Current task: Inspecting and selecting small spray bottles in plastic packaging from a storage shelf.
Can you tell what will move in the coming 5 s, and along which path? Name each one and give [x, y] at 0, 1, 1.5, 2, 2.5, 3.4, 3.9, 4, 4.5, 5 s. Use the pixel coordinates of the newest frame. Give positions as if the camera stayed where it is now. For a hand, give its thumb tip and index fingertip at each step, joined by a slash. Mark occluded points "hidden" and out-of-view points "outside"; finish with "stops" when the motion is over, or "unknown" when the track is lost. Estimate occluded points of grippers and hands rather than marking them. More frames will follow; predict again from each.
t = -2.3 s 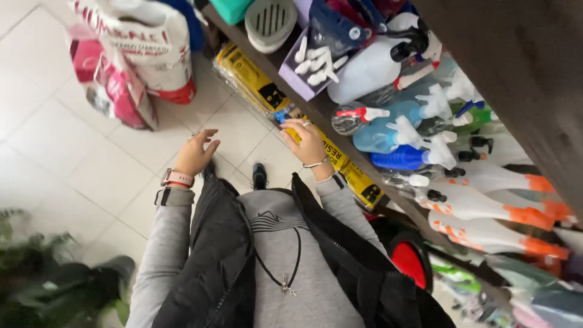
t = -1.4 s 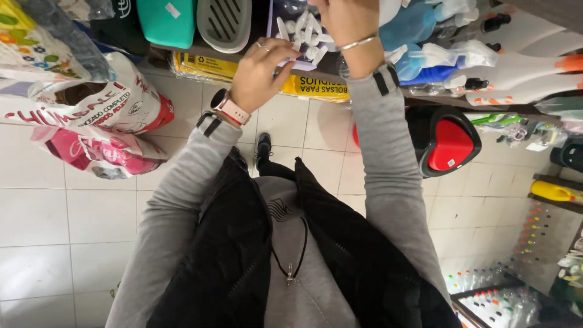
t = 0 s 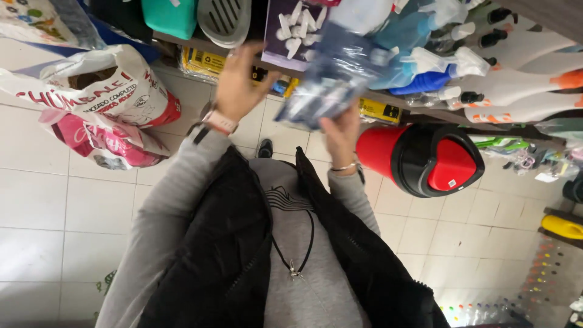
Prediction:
blue and clear plastic pouch of small bottles: [332, 79] [369, 89] [369, 87] [363, 87] [361, 85] [339, 73] [320, 68] [318, 68] [312, 70] [327, 73]
left hand: [275, 69]/[263, 50] [307, 56]/[318, 44] [312, 41]/[317, 37] [312, 15]/outside [284, 31]/[283, 22] [339, 81]/[334, 57] [317, 64]/[309, 65] [316, 63]/[305, 68] [302, 55]/[296, 58] [310, 82]/[314, 66]
right hand: [319, 119]/[339, 87] [354, 123]/[375, 103] [354, 120]/[374, 102] [351, 120]/[370, 101] [347, 120]/[368, 100] [330, 113]/[349, 89] [321, 83]/[335, 60] [319, 81]/[331, 59] [316, 82]/[351, 48] [318, 87]/[324, 73]

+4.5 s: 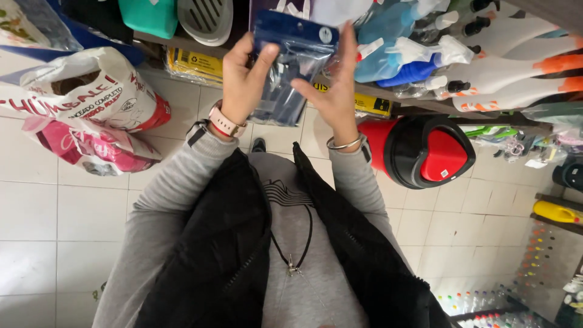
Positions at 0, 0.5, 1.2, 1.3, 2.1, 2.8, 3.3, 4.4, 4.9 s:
blue and clear plastic pouch of small bottles: [291, 67] [307, 71] [312, 69] [311, 70] [310, 70] [307, 69] [303, 78] [303, 73] [301, 73]
left hand: [279, 52]/[274, 56] [288, 80]/[290, 63] [291, 74]/[290, 63] [291, 71]/[290, 63] [289, 70]/[288, 61] [285, 69]/[281, 66] [277, 66]/[273, 58] [287, 79]/[286, 66] [285, 77]/[283, 68]
right hand: [295, 81]/[327, 44] [299, 85]/[305, 70] [300, 80]/[304, 71] [300, 79]/[305, 71] [299, 79]/[304, 71] [296, 77]/[303, 68] [295, 79]/[299, 72] [300, 74]/[301, 66] [300, 76]/[300, 74]

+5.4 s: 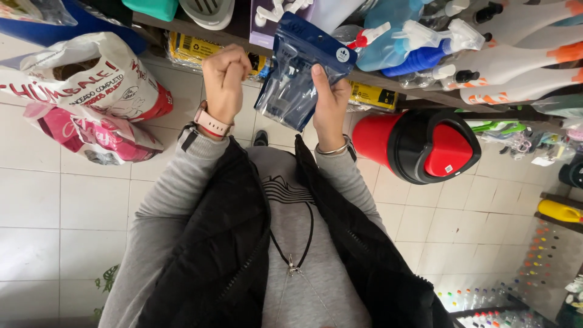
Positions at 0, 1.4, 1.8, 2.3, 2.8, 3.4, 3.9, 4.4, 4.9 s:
blue and clear plastic pouch of small bottles: [302, 73] [286, 63] [285, 59] [284, 56] [281, 56] [285, 61] [277, 61] [278, 46] [275, 44]
left hand: [242, 58]/[245, 69] [286, 71]/[278, 59] [285, 70]/[278, 58] [284, 72]/[274, 64] [282, 70]/[272, 63] [284, 73]/[274, 66] [276, 71]/[270, 60] [276, 67]/[271, 66] [269, 58]/[263, 54]
right hand: [318, 69]/[315, 63] [287, 82]/[295, 76] [289, 80]/[295, 75] [294, 76]/[305, 68] [292, 74]/[309, 68] [295, 77]/[314, 66] [289, 77]/[306, 63] [279, 71]/[296, 62] [287, 73]/[291, 62]

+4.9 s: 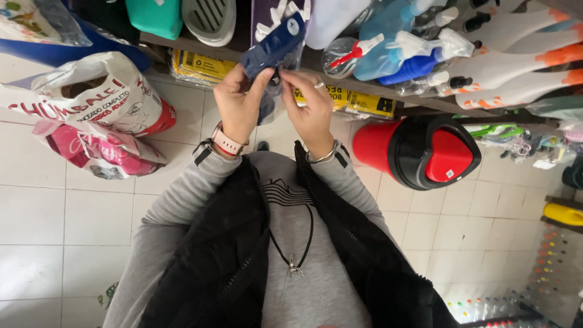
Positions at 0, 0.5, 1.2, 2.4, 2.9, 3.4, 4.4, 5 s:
blue and clear plastic pouch of small bottles: [274, 59] [274, 66] [233, 78] [240, 73] [241, 83] [247, 84] stops
left hand: [269, 72]/[263, 68] [261, 63]/[250, 48] [225, 83]/[214, 77] [228, 100]/[225, 87] [241, 98]/[228, 95] [234, 99]/[225, 97] [230, 98]/[220, 90] [227, 96]/[219, 89]
right hand: [286, 85]/[289, 75] [271, 76]/[278, 52] [236, 85]/[229, 61] [246, 63]/[243, 55] [246, 75]/[243, 66] [250, 91]/[251, 74] [245, 98]/[249, 82] [256, 91]/[259, 73]

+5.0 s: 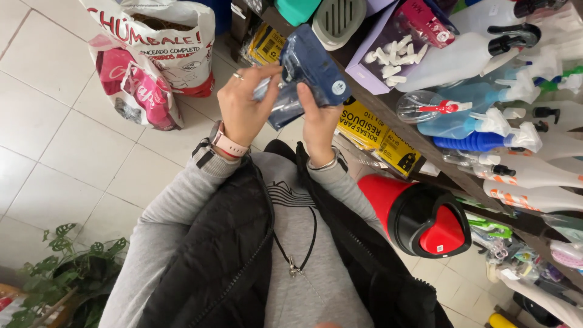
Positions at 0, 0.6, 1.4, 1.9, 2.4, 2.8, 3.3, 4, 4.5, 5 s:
blue and clear plastic pouch of small bottles: [301, 78] [302, 85] [290, 87] [280, 93] [276, 88] [281, 86] [281, 81] [288, 83] [273, 77] [233, 112]
left hand: [278, 80]/[275, 70] [292, 87]/[287, 79] [289, 87]/[287, 85] [289, 89]/[286, 88] [287, 88]/[285, 84] [293, 97]/[291, 83] [288, 91]/[287, 85] [278, 86]/[274, 80] [267, 91]/[259, 93] [241, 126]/[212, 109]
right hand: [300, 88]/[310, 74] [303, 89]/[311, 72] [306, 96]/[314, 77] [299, 94]/[301, 89] [298, 92]/[309, 69] [302, 88]/[316, 69] [299, 87]/[316, 71] [297, 89]/[314, 74] [292, 88]/[307, 69] [249, 109]/[247, 91]

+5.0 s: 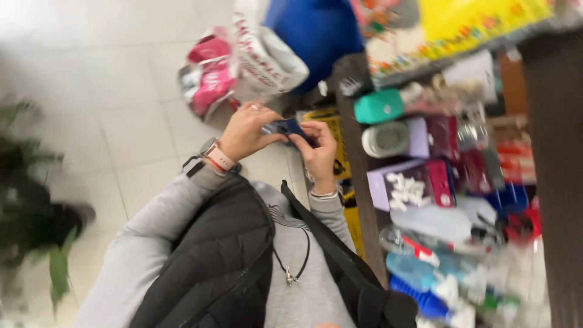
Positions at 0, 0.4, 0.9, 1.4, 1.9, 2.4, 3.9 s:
blue and clear plastic pouch of small bottles: [284, 128] [271, 138] [262, 145] [237, 151] [196, 140] [128, 106] [130, 108]
left hand: [285, 139]/[278, 114] [271, 147]/[265, 135] [263, 156]/[252, 140] [243, 154]/[229, 141] [191, 144]/[180, 133] [123, 109]/[123, 112] [143, 120]/[132, 123]
right hand: [292, 137]/[302, 126] [282, 140]/[290, 128] [272, 140]/[276, 124] [248, 135]/[252, 120] [197, 113]/[197, 99] [147, 107]/[132, 104] [150, 107]/[151, 103]

